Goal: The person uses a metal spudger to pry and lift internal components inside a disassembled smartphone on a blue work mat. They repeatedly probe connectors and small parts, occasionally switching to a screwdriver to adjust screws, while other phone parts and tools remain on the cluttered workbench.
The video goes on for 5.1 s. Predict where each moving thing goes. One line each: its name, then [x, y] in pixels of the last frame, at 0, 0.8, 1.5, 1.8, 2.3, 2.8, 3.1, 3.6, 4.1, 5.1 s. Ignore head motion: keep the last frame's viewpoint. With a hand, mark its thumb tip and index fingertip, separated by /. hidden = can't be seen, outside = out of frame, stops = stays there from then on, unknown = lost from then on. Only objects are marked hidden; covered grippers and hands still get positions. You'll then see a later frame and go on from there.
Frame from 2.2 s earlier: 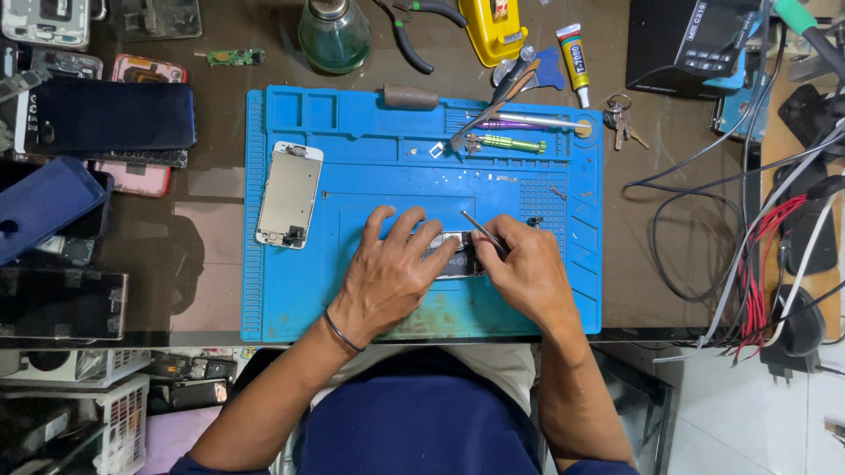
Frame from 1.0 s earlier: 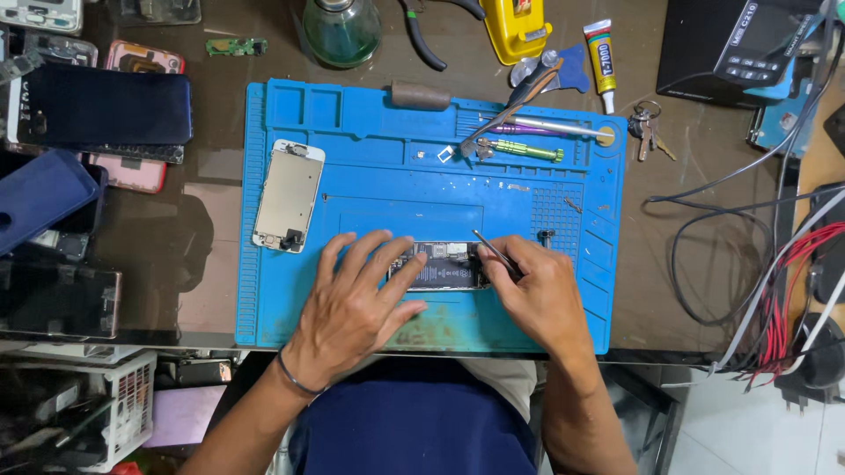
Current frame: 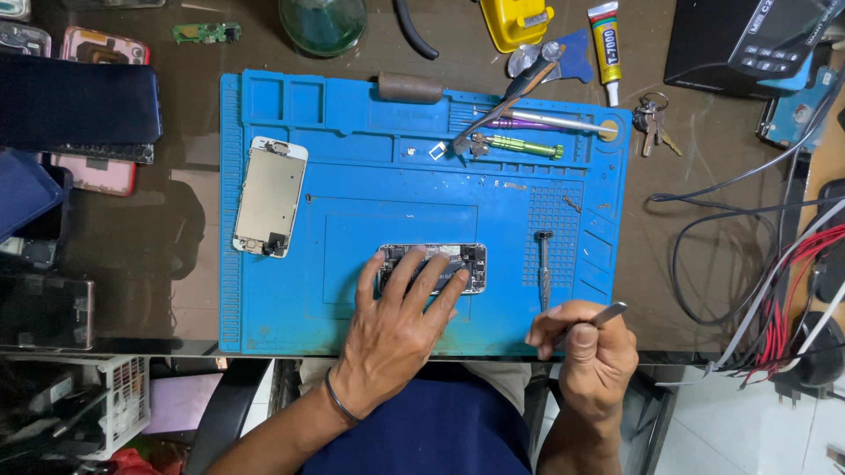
metal tweezers: [591, 323] [513, 287] [434, 301] [434, 301] [431, 303] [431, 305] [431, 305] [443, 307] [485, 247] [594, 332]
left hand: [436, 297]/[462, 274] [405, 302]/[400, 264] [391, 296]/[381, 253] [396, 300]/[399, 262] [407, 295]/[405, 251] [408, 294]/[410, 250] [407, 296]/[410, 251] [414, 292]/[409, 251] [411, 294]/[401, 251] [446, 277]/[455, 269]
right hand: [583, 328]/[553, 316] [502, 284]/[491, 265] [438, 303]/[431, 258] [445, 303]/[430, 255] [448, 301]/[433, 258] [439, 304]/[446, 254] [438, 302]/[449, 251] [444, 308]/[445, 256] [471, 252]/[487, 271] [601, 335]/[544, 310]

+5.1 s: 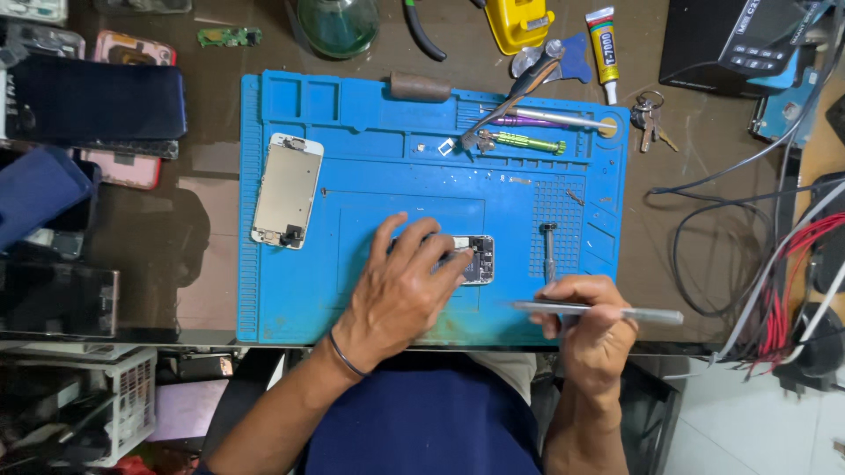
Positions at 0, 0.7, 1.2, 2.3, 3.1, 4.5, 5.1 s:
metal tweezers: [601, 311] [542, 299] [545, 300] [548, 313] [542, 308] [554, 306] [501, 322]
left hand: [457, 264]/[466, 256] [462, 299]/[477, 264] [463, 300]/[480, 265] [468, 292]/[480, 267] [471, 294]/[480, 268] [452, 254]/[462, 241] [453, 254]/[455, 243]
right hand: [608, 312]/[552, 294] [514, 280]/[511, 273] [518, 282]/[516, 274] [511, 288]/[516, 285] [508, 284]/[514, 283] [518, 279]/[519, 278] [481, 293]/[479, 285]

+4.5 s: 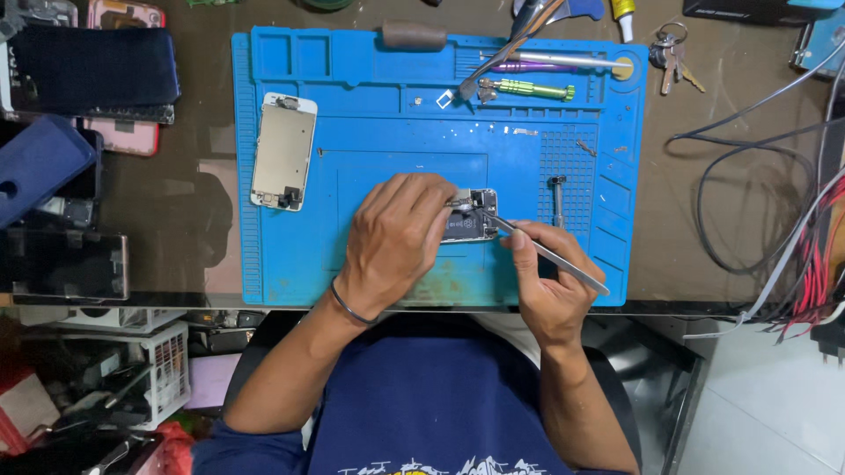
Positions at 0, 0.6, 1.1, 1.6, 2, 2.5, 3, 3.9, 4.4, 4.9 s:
metal tweezers: [553, 257] [494, 277] [506, 281] [525, 275] [527, 274] [528, 269] [524, 268] [475, 236] [462, 245] [457, 257]
left hand: [446, 208]/[455, 192] [447, 207]/[448, 195] [444, 208]/[454, 202] [439, 210]/[457, 200] [428, 211]/[455, 206] [431, 207]/[450, 201] [350, 196]/[355, 186] [411, 255]/[400, 208] [413, 250]/[408, 208] [423, 241]/[415, 202]
right hand: [515, 229]/[516, 229] [475, 245]/[473, 236] [486, 249]/[477, 240] [487, 247]/[486, 241] [494, 244]/[488, 239] [495, 240]/[489, 240] [488, 250]/[488, 241] [479, 249]/[462, 206] [475, 257]/[463, 206] [475, 269]/[465, 210]

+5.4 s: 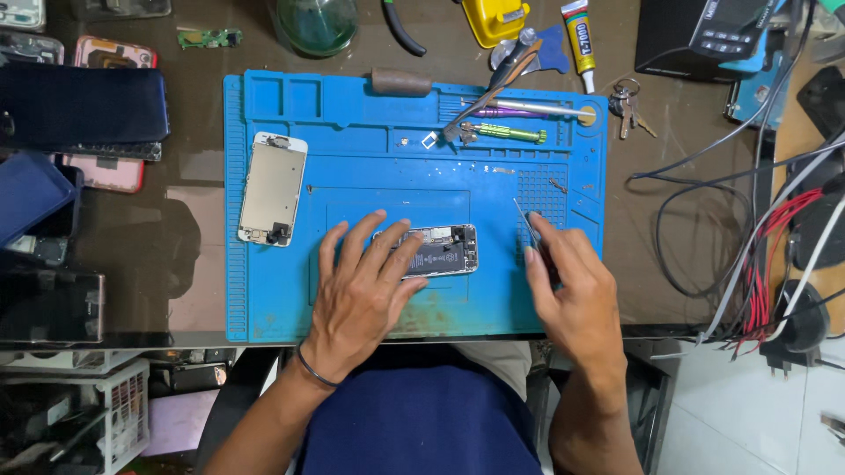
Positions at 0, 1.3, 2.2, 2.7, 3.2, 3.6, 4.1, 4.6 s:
metal tweezers: [532, 232] [499, 174] stops
gray precision screwdriver with black cap: [540, 248] [540, 248] [540, 234] [524, 230] [494, 227] [498, 227] stops
opened smartphone body with exposed battery: [425, 252] [481, 220] [446, 249] stops
right hand: [531, 254]/[531, 218] [592, 214]/[611, 230] [538, 228]/[553, 210] [524, 224]/[534, 215] [489, 220]/[502, 222] [484, 223]/[489, 210] [488, 224]/[477, 195] [499, 227]/[484, 197]

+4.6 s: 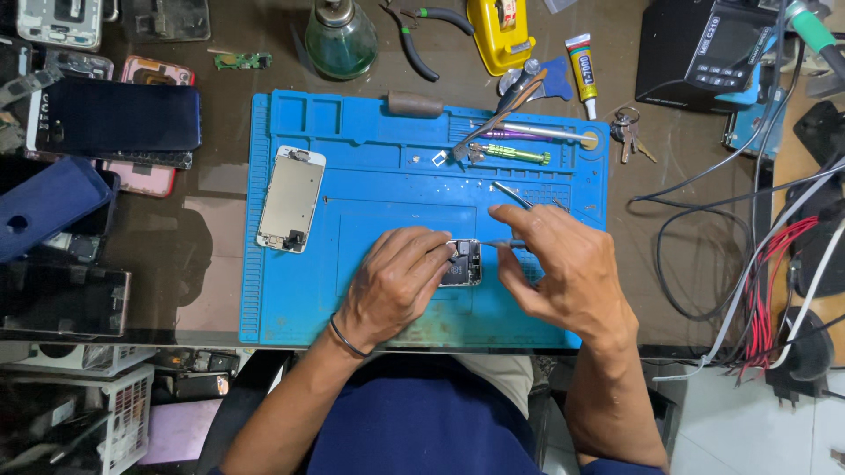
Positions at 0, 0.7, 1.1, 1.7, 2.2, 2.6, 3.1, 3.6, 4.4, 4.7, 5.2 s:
gray precision screwdriver with black cap: [507, 244] [512, 239] [520, 238] [520, 238] [520, 239] [510, 229] [518, 207] stops
left hand: [450, 262]/[452, 247] [448, 263]/[452, 250] [448, 264]/[451, 249] [446, 264]/[453, 250] [451, 269]/[452, 248] [460, 287]/[453, 247] [453, 268]/[453, 249] [450, 260]/[464, 241] stops
right hand: [503, 241]/[490, 212] [501, 245]/[503, 205] [498, 234]/[510, 199] [513, 240]/[519, 206] [510, 240]/[521, 209] [494, 232]/[500, 195] [512, 205]/[528, 156] [514, 204]/[526, 156] [512, 206]/[518, 159] stops

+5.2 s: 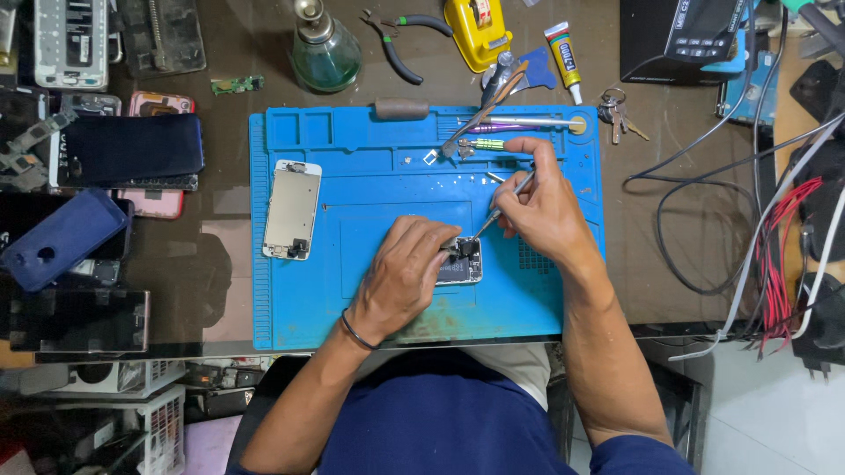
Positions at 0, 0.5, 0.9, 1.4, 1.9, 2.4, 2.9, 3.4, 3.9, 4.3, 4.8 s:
gray precision screwdriver with black cap: [510, 201] [528, 207] [550, 207] stops
opened smartphone body with exposed battery: [450, 261] [453, 262] [448, 261] [446, 263] [448, 264] [443, 262] [444, 261] [445, 262] [437, 260] [433, 260] [430, 261]
left hand: [445, 250]/[464, 232] [441, 250]/[465, 231] [444, 251]/[462, 231] [444, 252]/[458, 234] [442, 255]/[457, 238] [435, 254]/[438, 255] [434, 262]/[436, 254] [432, 261]/[437, 249] [424, 253]/[427, 243] [423, 259]/[424, 254] [414, 260]/[413, 254]
right hand: [506, 196]/[507, 150] [524, 187]/[527, 141] [472, 265]/[474, 243] [459, 265]/[482, 259] [461, 264]/[483, 261] [463, 261]/[485, 260] [486, 258]/[467, 250] [494, 260]/[467, 245] [471, 252]/[460, 240] [490, 260]/[463, 255] [486, 256]/[465, 253]

